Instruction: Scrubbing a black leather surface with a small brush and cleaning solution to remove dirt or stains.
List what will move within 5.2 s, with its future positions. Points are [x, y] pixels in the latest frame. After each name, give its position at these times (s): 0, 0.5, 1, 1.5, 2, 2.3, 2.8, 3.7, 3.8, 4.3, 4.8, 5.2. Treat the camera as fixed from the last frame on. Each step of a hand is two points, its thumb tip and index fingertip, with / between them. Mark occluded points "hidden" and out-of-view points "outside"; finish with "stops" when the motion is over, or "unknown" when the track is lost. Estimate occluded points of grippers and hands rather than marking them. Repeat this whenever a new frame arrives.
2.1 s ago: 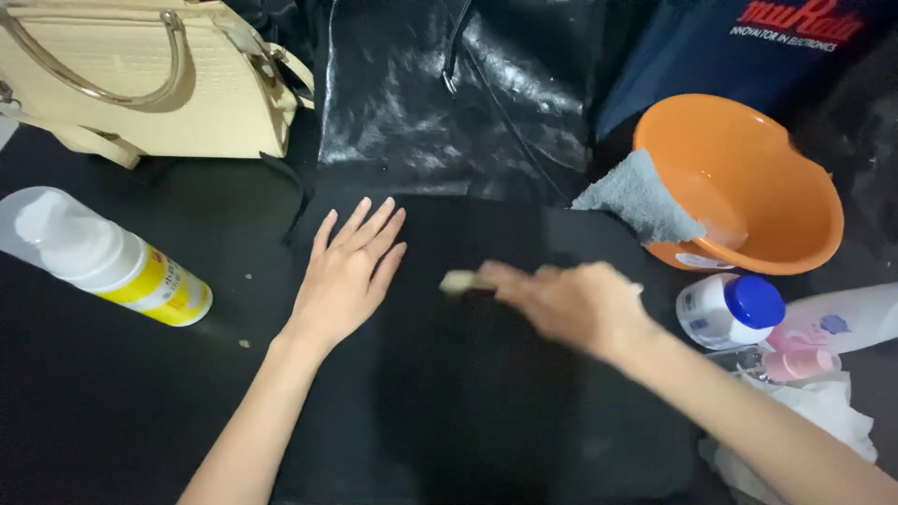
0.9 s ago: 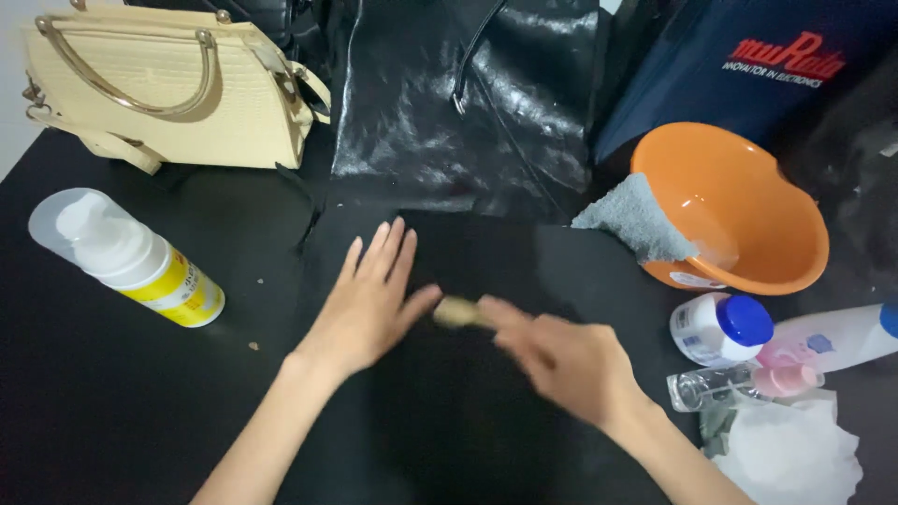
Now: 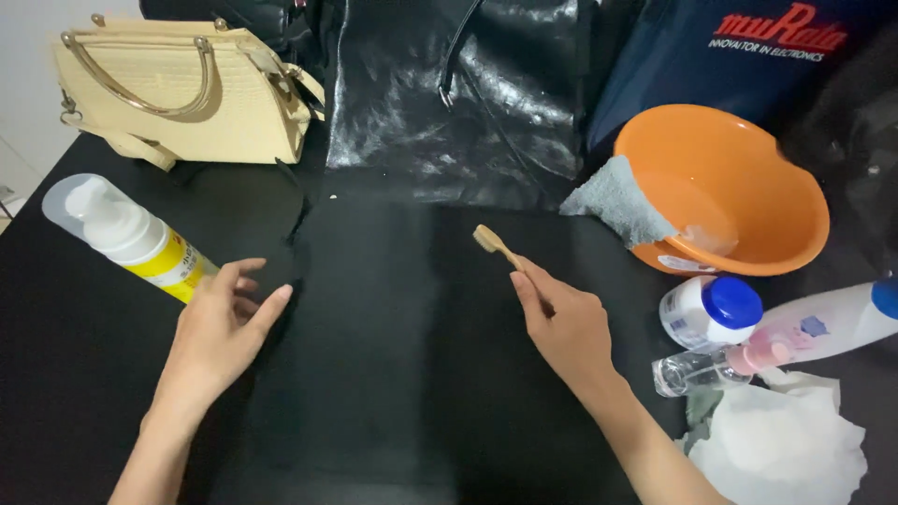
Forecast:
wooden toothbrush: [516, 261] [507, 271] [508, 266] [518, 272] [466, 347] [467, 262] [474, 294] [465, 290] [455, 332] [484, 270] [486, 242] [470, 293]
flat matte black leather piece: [456, 358] [447, 353] [441, 354] stops
left hand: [288, 293]/[264, 266] [284, 295]/[281, 276] [285, 306]/[273, 272] [264, 295]/[254, 265] [399, 359]/[406, 299] [396, 356]/[404, 299] [395, 357]/[397, 293] stops
right hand: [518, 284]/[516, 256] [511, 286]/[509, 265] [512, 282]/[510, 265] [521, 278]/[519, 262] [487, 360]/[445, 329] [481, 275]/[447, 265] [499, 310]/[445, 293] [480, 305]/[435, 278] [472, 341]/[430, 316] [500, 275]/[459, 264] [501, 252]/[464, 230] [489, 302]/[450, 279]

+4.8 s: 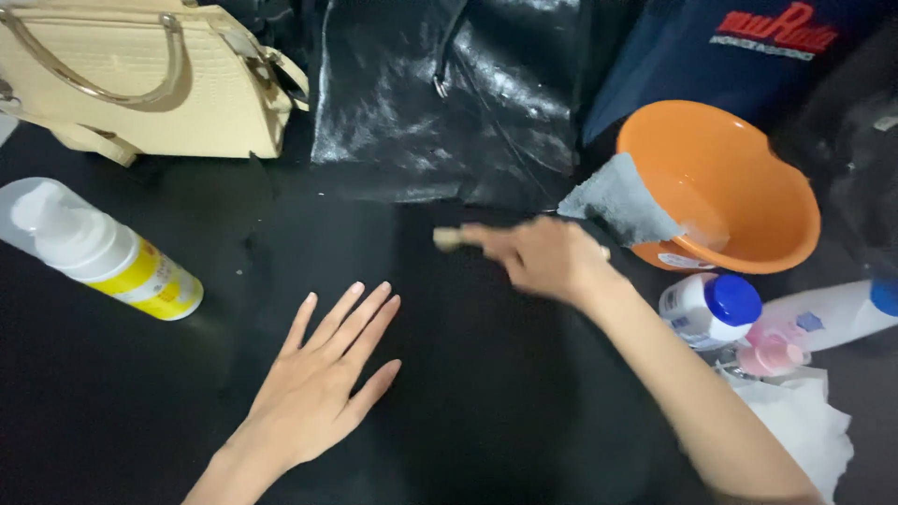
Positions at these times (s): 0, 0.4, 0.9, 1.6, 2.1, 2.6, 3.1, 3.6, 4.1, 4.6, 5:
wooden toothbrush: [487, 240] [475, 295] [475, 308] [490, 239] [483, 317] [484, 344] [490, 230] [479, 374] [488, 378] [477, 435] [478, 434]
right hand: [503, 250]/[463, 228] [496, 305]/[453, 281] [498, 323]/[444, 295] [509, 251]/[468, 229] [509, 326]/[456, 305] [507, 361]/[455, 334] [506, 246]/[475, 211] [520, 391]/[450, 363] [533, 397]/[459, 366] [520, 451]/[449, 420] [529, 449]/[450, 423]

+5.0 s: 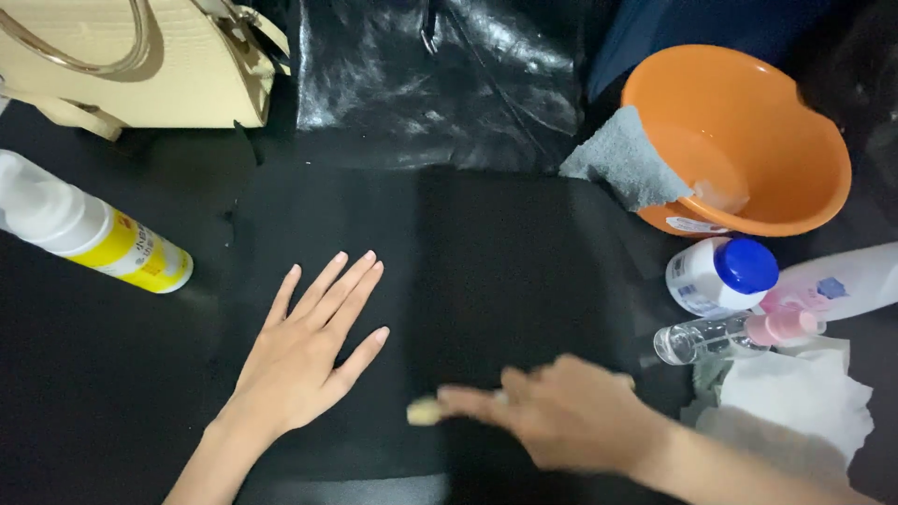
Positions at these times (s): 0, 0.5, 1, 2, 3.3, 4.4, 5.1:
wooden toothbrush: [467, 404] [468, 369] [480, 349] [490, 364] [497, 430] [482, 402] [496, 231]
right hand: [519, 419]/[439, 393] [515, 382]/[442, 357] [528, 364]/[457, 333] [500, 370]/[458, 344] [545, 421]/[489, 417] [546, 410]/[473, 396] [538, 256]/[491, 227]

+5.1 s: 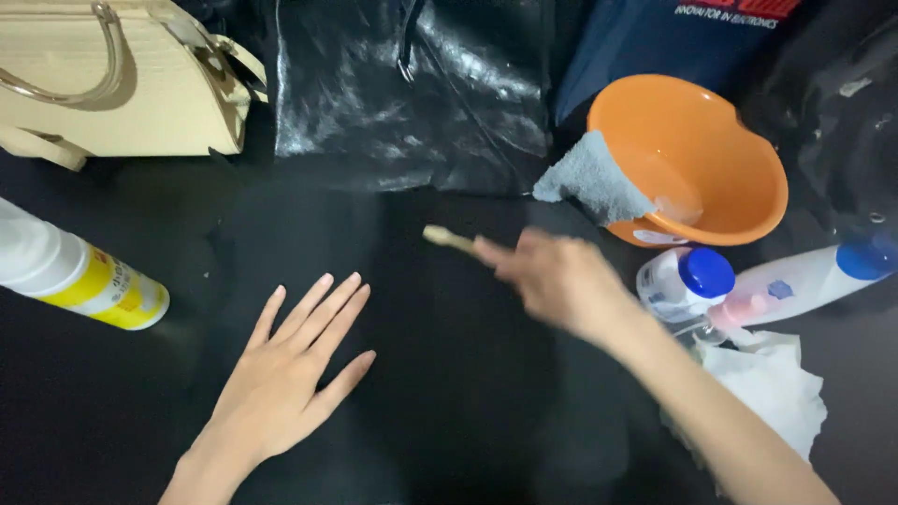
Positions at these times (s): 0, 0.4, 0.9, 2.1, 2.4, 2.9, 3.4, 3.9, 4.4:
wooden toothbrush: [480, 251] [463, 277] [461, 241] [368, 228] [501, 242] [438, 245] [489, 214] [477, 233] [465, 243]
left hand: [376, 361]/[370, 292] [374, 362]/[370, 291] [377, 361]/[371, 290] [381, 362]/[369, 287] [384, 362]/[371, 287] [398, 343]/[384, 286] [396, 285]/[381, 229] stops
right hand: [522, 273]/[476, 248] [486, 313]/[461, 271] [435, 277]/[471, 230] [373, 276]/[358, 212] [504, 295]/[504, 231] [447, 281]/[431, 245] [526, 228]/[483, 206] [517, 244]/[470, 226] [509, 252]/[469, 253]

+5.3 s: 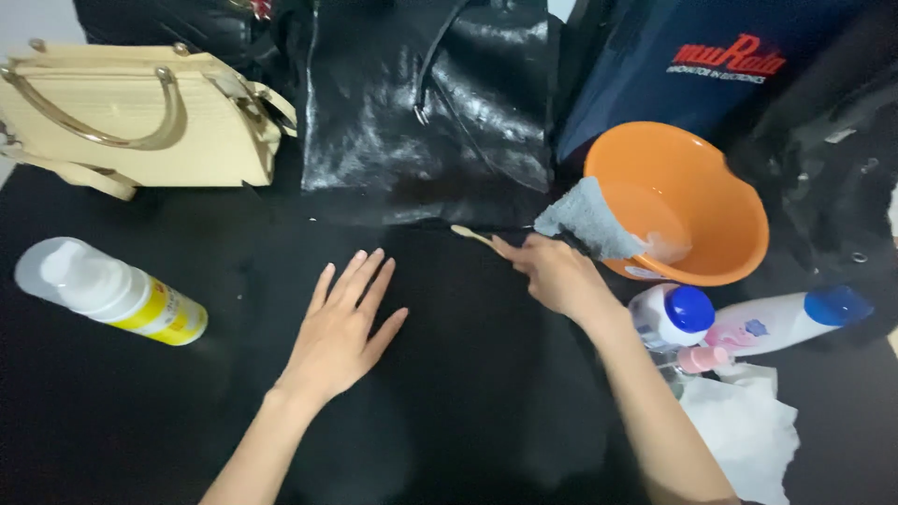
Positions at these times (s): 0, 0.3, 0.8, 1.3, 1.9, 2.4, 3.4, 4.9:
wooden toothbrush: [498, 245] [496, 238] [480, 257] [469, 311] [481, 271] [480, 318] [491, 259] [481, 339]
right hand: [536, 272]/[500, 257] [521, 256]/[493, 245] [519, 272]/[477, 257] [493, 313]/[467, 312] [534, 292]/[504, 282] [524, 332]/[477, 314] [529, 284]/[490, 257] [542, 347]/[482, 334]

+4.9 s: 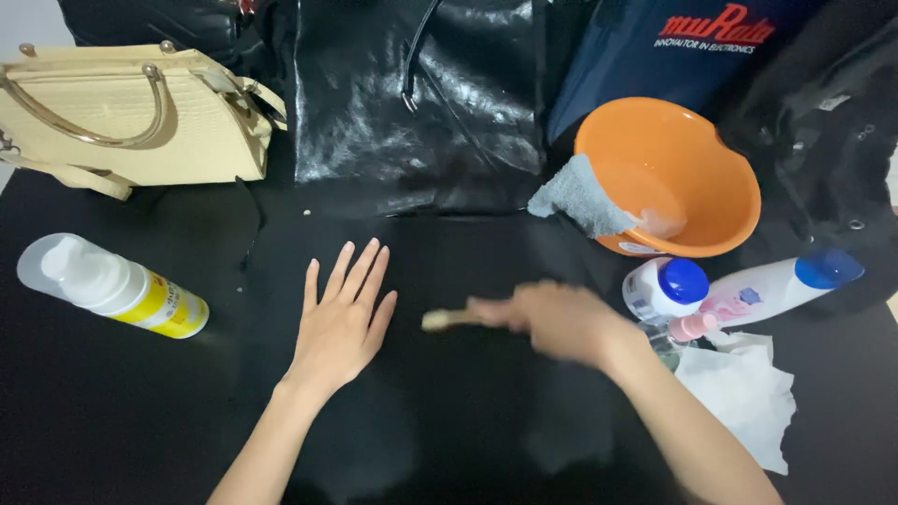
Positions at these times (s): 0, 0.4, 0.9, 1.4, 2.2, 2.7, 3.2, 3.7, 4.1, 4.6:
wooden toothbrush: [477, 317] [488, 319] [479, 322] [492, 329] [489, 267] [474, 313] [481, 301] [480, 298] [480, 295] [482, 271]
left hand: [394, 295]/[388, 254] [395, 296]/[389, 255] [394, 295]/[388, 254] [393, 297]/[388, 256] [622, 248]/[624, 246] unknown
right hand: [536, 322]/[478, 312] [539, 339]/[513, 332] [495, 320]/[489, 325] [542, 348]/[502, 337] [521, 319]/[471, 288] [528, 329]/[468, 302] [527, 310]/[476, 286] [526, 308]/[473, 286] [522, 304]/[481, 283] [509, 281]/[485, 266]

